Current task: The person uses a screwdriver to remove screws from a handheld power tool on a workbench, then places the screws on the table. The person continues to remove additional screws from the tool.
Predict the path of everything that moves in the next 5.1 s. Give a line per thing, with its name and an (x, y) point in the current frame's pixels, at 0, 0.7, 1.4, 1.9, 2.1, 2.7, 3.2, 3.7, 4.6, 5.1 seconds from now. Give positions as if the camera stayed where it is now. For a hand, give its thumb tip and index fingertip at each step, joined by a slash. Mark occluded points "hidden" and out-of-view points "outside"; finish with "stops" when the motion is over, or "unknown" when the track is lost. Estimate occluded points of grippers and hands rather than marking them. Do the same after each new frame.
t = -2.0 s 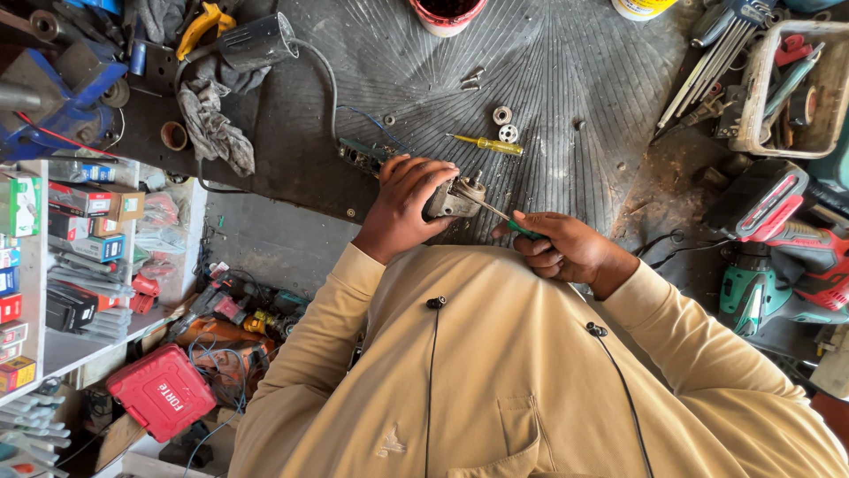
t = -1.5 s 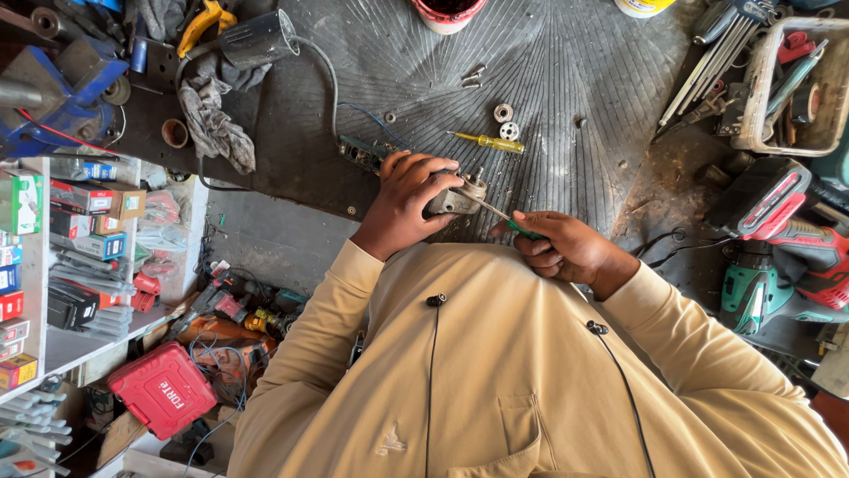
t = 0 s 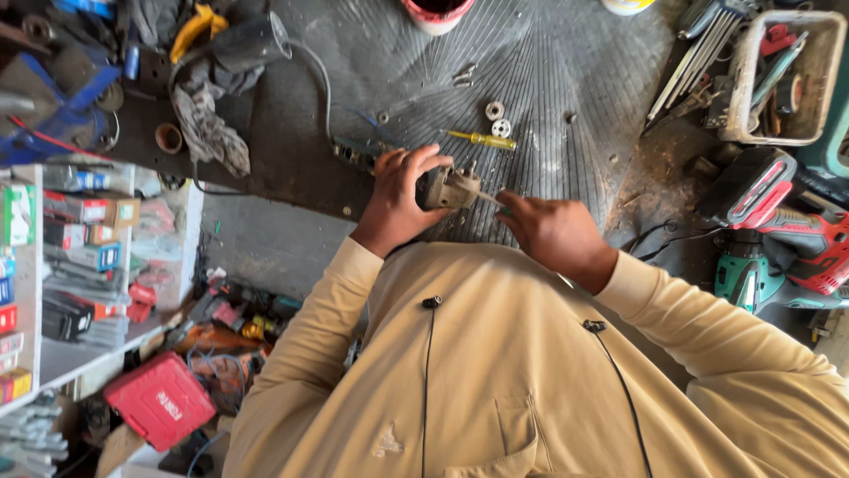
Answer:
left hand: (452, 210)/(434, 147) (456, 209)/(440, 145) (454, 213)/(444, 150) (457, 215)/(471, 167) (468, 212)/(490, 184) (465, 218)/(477, 185) (467, 220)/(480, 187) (466, 220)/(479, 188) (465, 219)/(468, 168) (467, 218)/(440, 151)
right hand: (503, 222)/(505, 199) (507, 218)/(506, 206) (510, 218)/(505, 199) (525, 227)/(502, 200) (511, 224)/(500, 198) (521, 230)/(520, 209) (531, 233)/(533, 210) (539, 219)/(526, 216) (524, 228)/(526, 214) (512, 226)/(519, 209)

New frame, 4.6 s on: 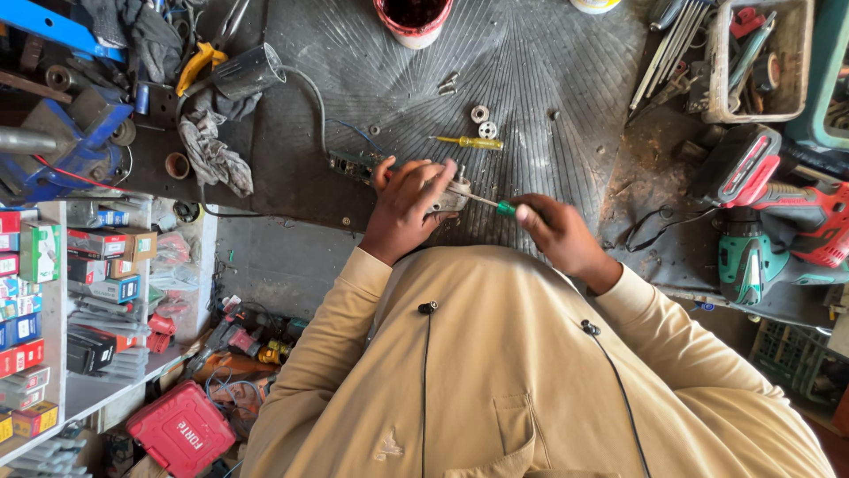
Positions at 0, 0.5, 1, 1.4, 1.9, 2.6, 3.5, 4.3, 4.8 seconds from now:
green-handled screwdriver: (501, 206) (499, 205) (497, 201) (493, 200) (484, 197) (486, 202) (486, 206) (513, 203) (503, 200)
teal angle grinder with metal gear head: (405, 185) (404, 184) (403, 184) (404, 185) (403, 185) (381, 185) (389, 185) (399, 178) (399, 175)
left hand: (455, 214)/(451, 164) (456, 213)/(422, 149) (455, 212)/(421, 147) (457, 215)/(436, 152) (455, 217)/(431, 147) (432, 219)/(424, 157) (455, 202)/(452, 192) (471, 198)/(466, 189) (472, 202)/(469, 184)
right hand: (513, 220)/(514, 207) (499, 217)/(505, 201) (492, 211)/(498, 201) (487, 219)/(485, 195) (476, 210)/(480, 200) (462, 200)/(467, 199) (460, 209)/(474, 182) (496, 215)/(511, 203) (489, 218)/(505, 187)

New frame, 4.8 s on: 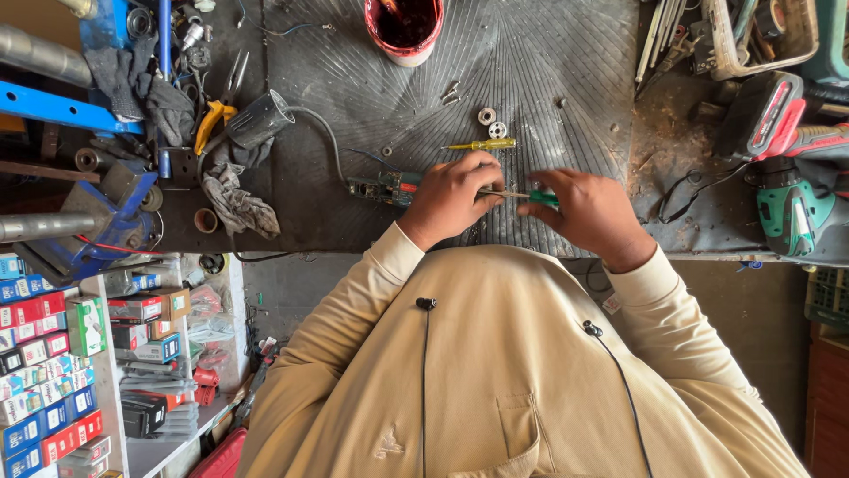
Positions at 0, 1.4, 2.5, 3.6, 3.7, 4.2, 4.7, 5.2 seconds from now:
green-handled screwdriver: (531, 195) (557, 170) stops
teal angle grinder with metal gear head: (424, 190) (430, 174) (441, 193) (446, 200) stops
left hand: (501, 202)/(495, 186) (494, 173)/(483, 169) (454, 225)/(451, 170) (442, 194)/(451, 174) (445, 196)/(452, 172) (450, 233)/(457, 182) (454, 233)/(458, 176) (449, 109)/(450, 101)
right hand: (522, 215)/(533, 181) (539, 170)/(549, 155) (471, 221)/(494, 158) (485, 184)/(495, 186) (489, 183)/(490, 190) (476, 212)/(493, 201) (474, 207)/(507, 178) (559, 164)/(579, 145)

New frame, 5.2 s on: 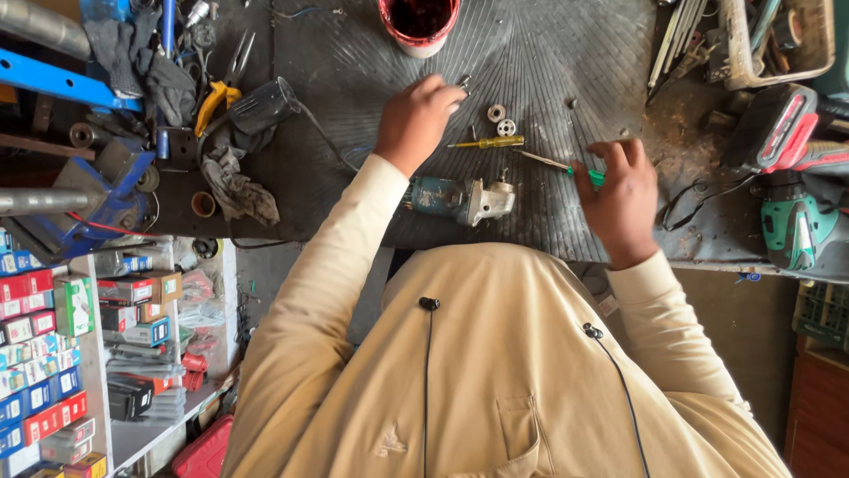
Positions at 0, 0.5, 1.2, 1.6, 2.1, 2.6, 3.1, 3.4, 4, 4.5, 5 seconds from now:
green-handled screwdriver: (570, 169) (589, 188) (568, 242) (516, 265) (550, 253) (550, 253) (559, 252) (561, 253) (559, 248) stops
silver metal screw: hidden hidden (409, 172) (462, 242) (487, 241) (486, 246) (500, 238) (504, 245) (495, 239) (492, 236) (488, 225)
left hand: (461, 103)/(463, 95) (473, 91)/(460, 82) (408, 171)/(412, 161) (446, 241)/(457, 233) (475, 241)/(475, 234) (478, 244)/(481, 234) (488, 242)/(495, 230) (498, 238)/(504, 236) (488, 237)/(497, 230) (488, 235)/(496, 227) (494, 233)/(501, 223)
right hand: (569, 166)/(592, 148) (603, 212)/(617, 198) (565, 257)/(572, 257) (514, 285)/(525, 271) (557, 272)/(564, 257) (559, 271)/(564, 259) (566, 271)/(572, 258) (570, 270)/(574, 256) (569, 266)/(573, 253) stops

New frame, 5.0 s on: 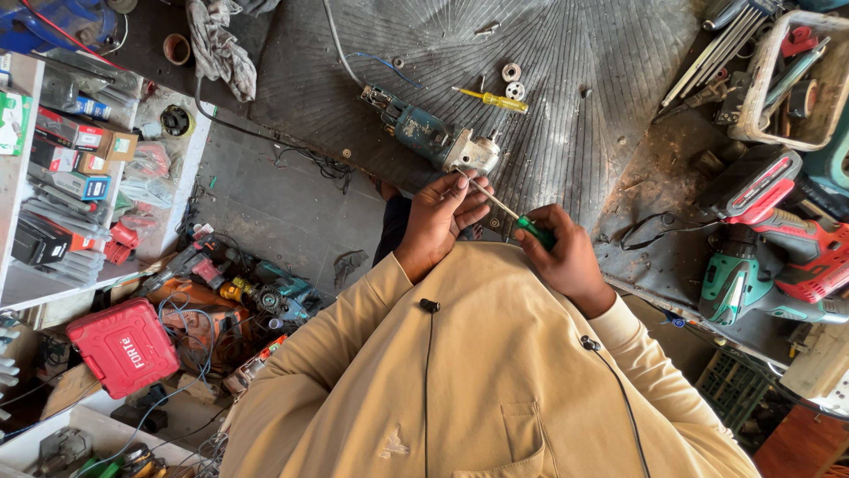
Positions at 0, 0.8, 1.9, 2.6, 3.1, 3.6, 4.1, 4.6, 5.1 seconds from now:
green-handled screwdriver: (517, 218) (513, 203) (514, 203) (508, 204) stops
left hand: (463, 180)/(474, 174) (454, 173)/(468, 176) (458, 186)/(446, 154) (451, 184)/(472, 128) stops
right hand: (520, 233)/(531, 221) (517, 219)/(528, 209) (513, 207)/(525, 212) (507, 220)/(528, 207) (500, 219)/(514, 205) (506, 217)/(520, 213) (508, 202)/(513, 215) (510, 202)/(507, 221) (509, 199)/(516, 212)

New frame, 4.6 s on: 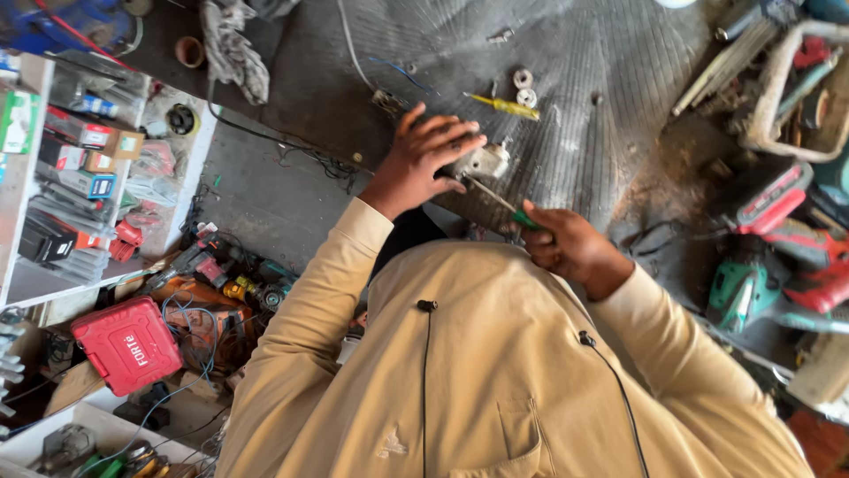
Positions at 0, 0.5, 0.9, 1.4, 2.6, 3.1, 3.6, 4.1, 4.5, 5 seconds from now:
right hand: (522, 210)/(518, 228) (521, 207)/(528, 219) (516, 224)/(529, 217) (515, 224)/(529, 214) (517, 220)/(530, 210) (519, 212)/(521, 219) (513, 216)/(524, 196) (516, 207)/(525, 205) (513, 204)/(532, 206) (510, 214)/(527, 199)

